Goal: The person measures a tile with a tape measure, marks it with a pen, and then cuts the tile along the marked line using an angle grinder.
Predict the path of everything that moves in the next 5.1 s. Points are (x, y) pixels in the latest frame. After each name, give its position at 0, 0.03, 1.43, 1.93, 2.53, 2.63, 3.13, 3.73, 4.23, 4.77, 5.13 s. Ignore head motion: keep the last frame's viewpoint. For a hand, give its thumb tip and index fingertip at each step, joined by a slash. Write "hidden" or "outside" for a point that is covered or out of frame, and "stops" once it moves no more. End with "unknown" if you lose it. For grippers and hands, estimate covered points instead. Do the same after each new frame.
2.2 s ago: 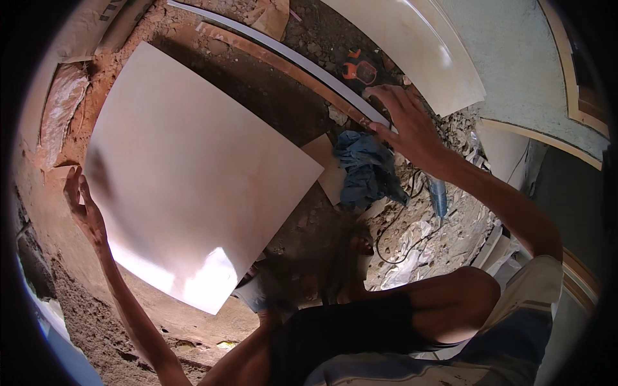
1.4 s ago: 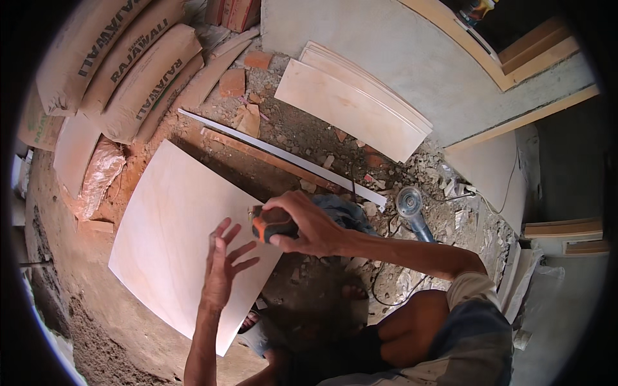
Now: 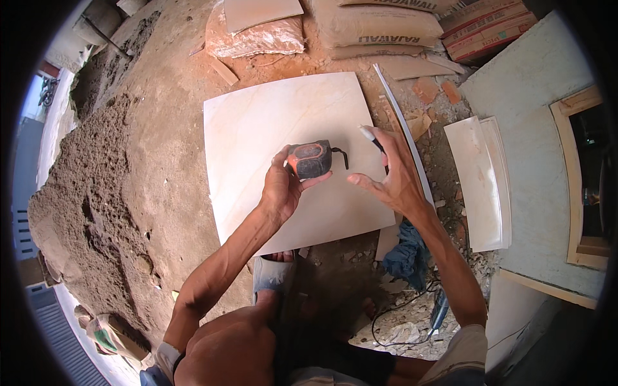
orange and black tape measure: (310, 159) (310, 158) (350, 77) (342, 72) stops
black marker pen with white ends: (375, 142) (351, 140) (384, 63) (290, 115) (351, 102) (356, 104) (340, 100) (343, 86) (338, 84) stops
left hand: (287, 147)/(310, 146) (285, 146)/(308, 146) (204, 109)/(200, 115) (283, 98)/(294, 100) (284, 81)/(285, 82) (295, 81)/(292, 80) (307, 88)/(303, 83) stops
right hand: (355, 181)/(373, 131) (337, 180)/(355, 130) (374, 68)/(371, 72) (294, 117)/(282, 134) (347, 99)/(342, 91) (345, 96)/(342, 89) (327, 95)/(328, 88) (327, 85)/(329, 91) stops

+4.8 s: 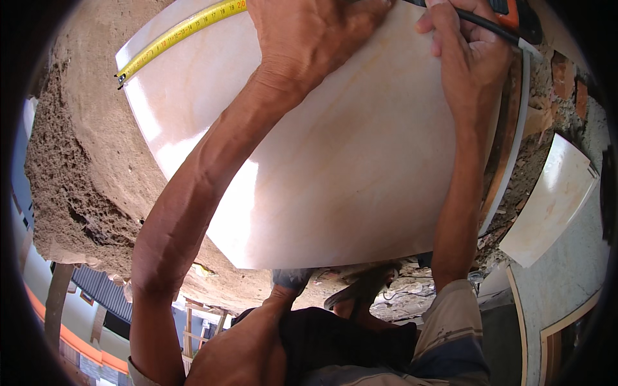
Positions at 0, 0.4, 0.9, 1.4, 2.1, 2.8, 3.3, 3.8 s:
orange and black tape measure: (513, 14) (513, 14) (513, 14) (497, 11) (482, 225) (453, 237) (447, 254) (447, 254)
black marker pen with white ends: (473, 19) (473, 19) (474, 18) (521, 64) (511, 260) (467, 261) (416, 288) (421, 261)
left hand: outside outside outside outside (387, 227)/(375, 221) (384, 233)/(382, 231) (384, 233)/(384, 231) (385, 236)/(385, 237)
right hand: outside/(442, 14) outside/(441, 15) outside/(438, 13) (506, 11)/(532, 5) (468, 220)/(503, 212) (442, 234)/(464, 232) (412, 276)/(410, 269) (403, 245)/(407, 239)

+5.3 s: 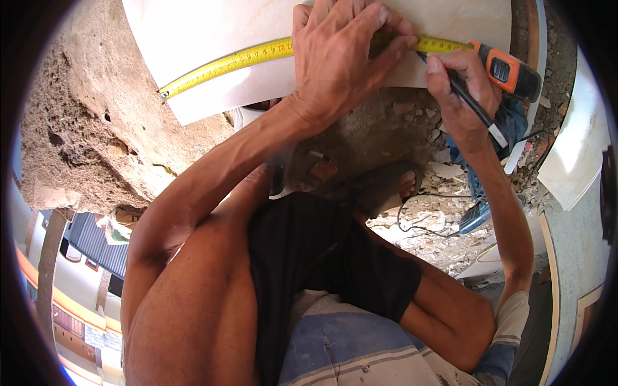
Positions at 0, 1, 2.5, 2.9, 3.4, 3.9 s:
orange and black tape measure: (508, 72) (508, 72) (508, 72) (491, 66) (550, 169) (489, 195)
black marker pen with white ends: (464, 96) (486, 122) (383, 36) hidden hidden hidden
left hand: (406, 38)/(391, 30) (364, 6)/outside outside (197, 68)/(184, 42) unknown
right hand: (424, 65)/(435, 63) (468, 99)/(476, 89) (433, 80)/(471, 24) (467, 76)/(484, 53) (536, 177)/(546, 136) (467, 205)/(482, 159)

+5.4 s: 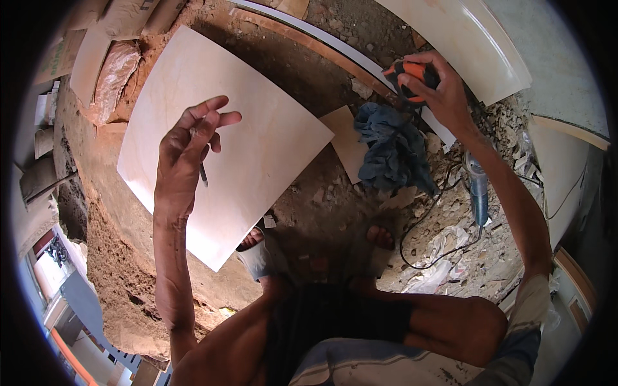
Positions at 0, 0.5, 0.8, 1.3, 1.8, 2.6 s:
orange and black tape measure: (412, 79) (422, 59) stops
black marker pen with white ends: (202, 170) (194, 214) (198, 214) hidden hidden hidden
long cream marbled tile strip: (459, 43) (459, 43) (424, 5) outside (184, 178) (198, 159)
left hand: (216, 113)/(224, 106) (201, 169)/(206, 161) (205, 169)/(211, 161) (185, 165)/(198, 156) (109, 167)/(134, 158) (129, 145)/(147, 147)
right hand: (405, 81)/(409, 62) (461, 42)/(477, 22) (468, 36)/(481, 22) (481, 16)/(486, 16) (219, 162)/(244, 173) (236, 165)/(235, 150)

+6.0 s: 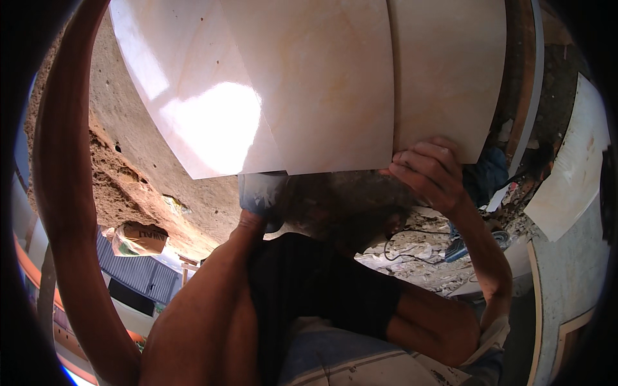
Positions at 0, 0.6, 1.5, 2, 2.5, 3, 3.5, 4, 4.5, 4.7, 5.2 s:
long cream marbled tile strip: (319, 68) (311, 25) outside outside outside outside outside outside outside outside outside
right hand: (388, 173)/(394, 166) (388, 171)/(394, 170) (390, 174)/(395, 174) (389, 176)/(393, 175) (389, 176)/(393, 174) (394, 176)/(393, 172) (406, 174)/(393, 162) (411, 169)/(396, 156) (410, 175)/(397, 159) (411, 176)/(397, 159) (405, 177)/(397, 162)

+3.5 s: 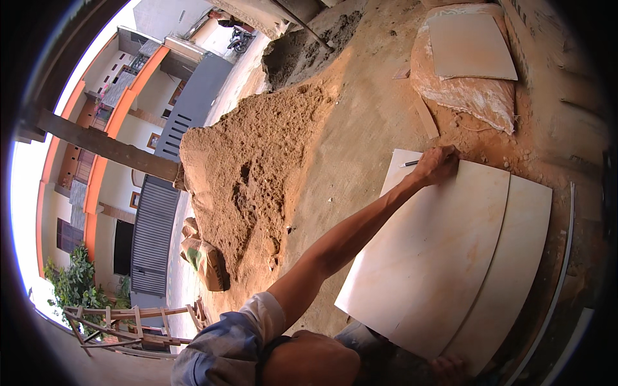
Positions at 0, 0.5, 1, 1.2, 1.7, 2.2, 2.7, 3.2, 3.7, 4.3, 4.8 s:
black marker pen with white ends: (412, 163) (410, 164) (411, 163) (410, 164) (409, 169) (409, 163) (406, 157) (403, 151) (484, 271) (493, 254) (521, 192)
long cream marbled tile strip: (450, 256) (450, 258) (450, 258) (450, 258) (452, 262) (455, 262) (445, 283) (453, 280) (462, 259) stops
left hand: (454, 160)/(457, 159) (456, 162)/(458, 158) (456, 160)/(457, 156) (455, 162)/(456, 157) (457, 169)/(460, 166) (454, 159)/(458, 156) (455, 148)/(456, 145) (447, 139)/(453, 131) (504, 227)/(520, 212) (462, 183)/(469, 179) (451, 286)/(472, 258)
right hand: (434, 374)/(433, 363) (439, 373)/(436, 361) (437, 374)/(437, 361) (437, 375)/(436, 362) (432, 377)/(434, 365) (433, 368)/(436, 362) (430, 365)/(437, 362) (432, 364)/(440, 359) (482, 278)/(483, 267) (491, 259)/(490, 253) (526, 201)/(531, 189)

